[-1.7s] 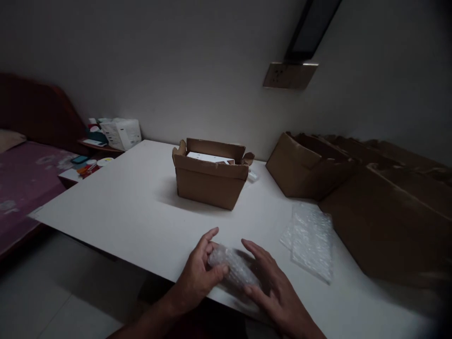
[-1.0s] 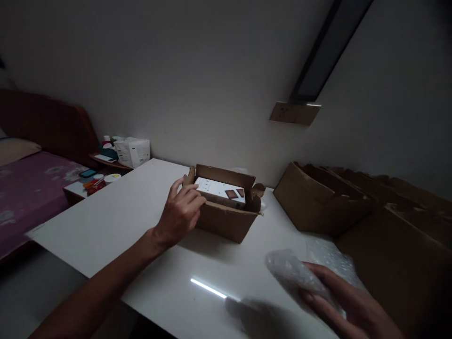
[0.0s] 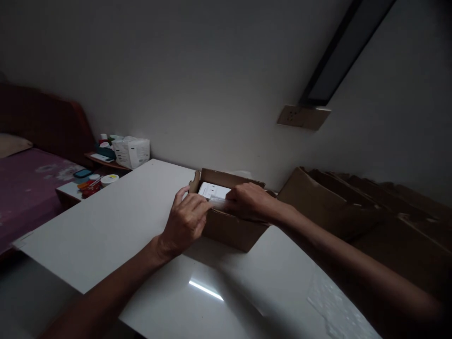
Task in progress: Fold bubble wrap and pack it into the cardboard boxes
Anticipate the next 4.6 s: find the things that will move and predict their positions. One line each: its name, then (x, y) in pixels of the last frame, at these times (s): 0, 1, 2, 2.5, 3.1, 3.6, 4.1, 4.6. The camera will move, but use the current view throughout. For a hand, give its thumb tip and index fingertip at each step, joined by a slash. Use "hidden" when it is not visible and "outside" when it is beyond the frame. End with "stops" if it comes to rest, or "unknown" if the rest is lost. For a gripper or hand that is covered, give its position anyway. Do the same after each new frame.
rolled bubble wrap bundle: (222, 202) hidden hidden (207, 240) (196, 216) hidden hidden hidden
cardboard box with white carton: (230, 215) (231, 212) (251, 220) (206, 232) (183, 215) (151, 166) (149, 153) (149, 156)
left hand: (203, 210)/(214, 208) (186, 195)/(180, 179) (200, 216)/(205, 201) (179, 262)/(162, 229) (161, 282)/(149, 241) (154, 196)/(144, 183) (151, 177)/(145, 171) (152, 181)/(144, 174)
right hand: (230, 204)/(231, 207) (292, 236)/(288, 233) (271, 247)/(270, 247) (238, 250)/(237, 247) (208, 217)/(210, 203) (157, 193)/(164, 178) (152, 177)/(160, 170) (151, 184)/(157, 182)

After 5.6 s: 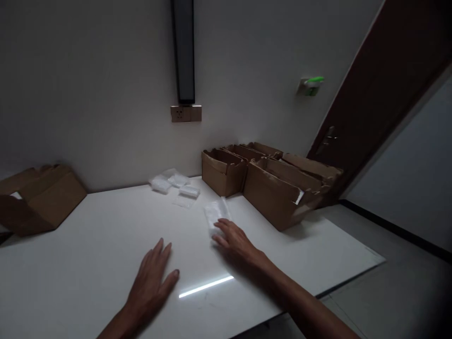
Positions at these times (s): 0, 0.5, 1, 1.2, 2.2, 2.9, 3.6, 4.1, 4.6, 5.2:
wide bubble wrap sheet: (217, 215) (197, 231) (138, 258) (127, 259) (132, 261) (195, 308) (183, 300) (182, 297) (183, 299) (191, 292)
cardboard box with purple-and-white packs: (278, 194) (275, 196) (233, 230) (198, 225) (186, 206) stops
left hand: (171, 272)/(169, 247) (199, 256)/(207, 247) (134, 293)/(148, 277) (126, 287)/(137, 272) (140, 255)/(139, 242) (172, 314)/(180, 303) outside/(159, 317) (149, 315)/(152, 304) (145, 298)/(146, 298) (157, 280)/(155, 274)
right hand: (218, 237)/(215, 230) (276, 182)/(281, 190) (259, 234)/(247, 242) (236, 235)/(230, 228) (206, 259)/(202, 240) (214, 224)/(206, 221) (239, 330)/(216, 279) (223, 291)/(214, 295) (220, 286)/(225, 295) (225, 276)/(225, 266)

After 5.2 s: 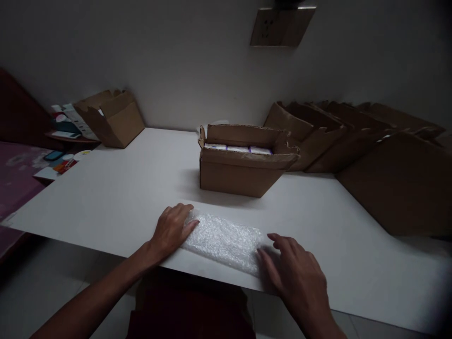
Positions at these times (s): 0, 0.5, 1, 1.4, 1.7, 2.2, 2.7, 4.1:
wide bubble wrap sheet: (225, 242) (221, 242) (225, 246) (266, 117) (249, 150) (251, 151) (246, 145) (145, 116)
cardboard box with purple-and-white packs: (244, 162) (244, 162) (244, 162) (244, 162) (244, 162) (244, 162) (244, 162) (144, 126)
left hand: (195, 217)/(194, 212) (187, 219)/(186, 211) (191, 227)/(191, 227) (214, 117)/(219, 104) (216, 141)/(218, 146) (235, 138)/(230, 145) (198, 170)/(194, 152) (152, 156)/(140, 145)
right hand: (264, 247)/(266, 239) (258, 241)/(260, 230) (264, 240)/(263, 242) (307, 108)/(309, 106) (280, 142)/(280, 144) (264, 138)/(275, 146) (282, 178)/(282, 168) unknown

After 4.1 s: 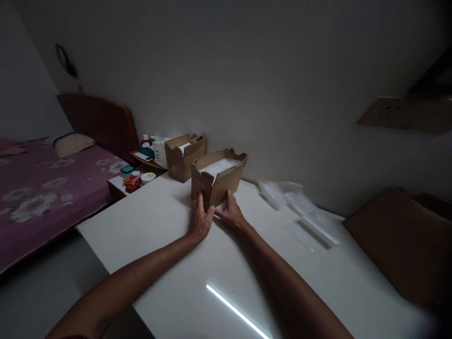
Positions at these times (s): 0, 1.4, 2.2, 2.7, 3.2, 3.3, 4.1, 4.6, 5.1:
wide bubble wrap sheet: (220, 168) (214, 157) (214, 157) (214, 157) (214, 157) (214, 157) (214, 157) hidden hidden
cardboard box with purple-and-white packs: (218, 179) (209, 168) stops
long narrow bubble wrap strip: (317, 232) (325, 236) (278, 226) (278, 226) (278, 226) (278, 226) (228, 208) outside outside
cardboard box with red snack packets: (395, 240) (395, 240) outside outside outside outside (350, 304) (326, 290) (313, 258)
left hand: (212, 207)/(202, 191) (229, 225)/(228, 218) (263, 259)/(262, 243) (250, 310)/(259, 274) outside/(319, 304) unknown

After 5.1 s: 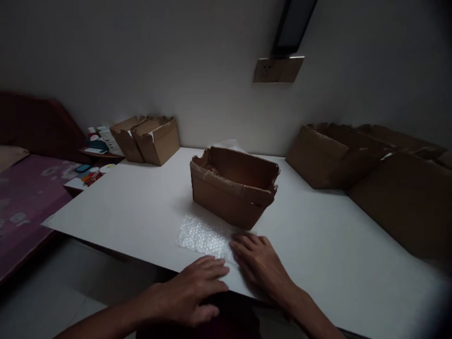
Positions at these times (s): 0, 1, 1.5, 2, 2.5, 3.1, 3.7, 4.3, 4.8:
long narrow bubble wrap strip: (208, 239) (227, 245) (241, 246) (235, 241) (229, 242) (230, 243) (228, 244) (219, 239) (216, 230)
cardboard box with red snack packets: (233, 187) (233, 187) (233, 187) (233, 187) (223, 170) (228, 159) stops
left hand: (216, 309)/(231, 288) (193, 229)/(192, 222) (182, 223)/(185, 209) (195, 225)/(200, 221) (218, 197)/(222, 190) (222, 192)/(223, 188) (211, 193)/(217, 188) (186, 289)/(210, 261) (202, 263)/(207, 239)
right hand: (237, 252)/(228, 248) (246, 239)/(242, 225) (300, 242)/(291, 243) (276, 254)/(266, 245) (275, 259)/(267, 249) (289, 269)/(276, 255) (257, 315)/(247, 297) (240, 282)/(224, 275) (229, 281)/(220, 266)

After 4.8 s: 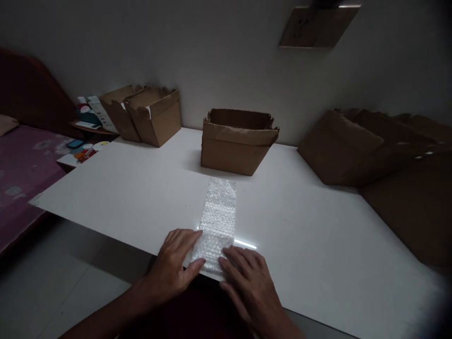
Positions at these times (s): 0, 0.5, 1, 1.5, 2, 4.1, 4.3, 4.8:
long narrow bubble wrap strip: (218, 224) (225, 230) (222, 237) (222, 237) (221, 240) (292, 191) (237, 186) (244, 198)
cardboard box with red snack packets: (237, 142) (237, 142) (237, 142) (237, 142) (237, 142) (250, 224) (246, 220) (250, 213)
left hand: (199, 257)/(207, 233) (191, 278)/(214, 259) (208, 238)/(215, 228) (205, 243)/(214, 227) (207, 248)/(220, 237) (210, 241)/(228, 249) (210, 235)/(225, 243) (177, 206)/(168, 174)
right hand: (228, 277)/(219, 262) (221, 282)/(218, 262) (238, 269)/(236, 250) (235, 254)/(231, 237) (229, 253)/(224, 237) (320, 230)/(317, 212) (250, 193)/(254, 198) unknown

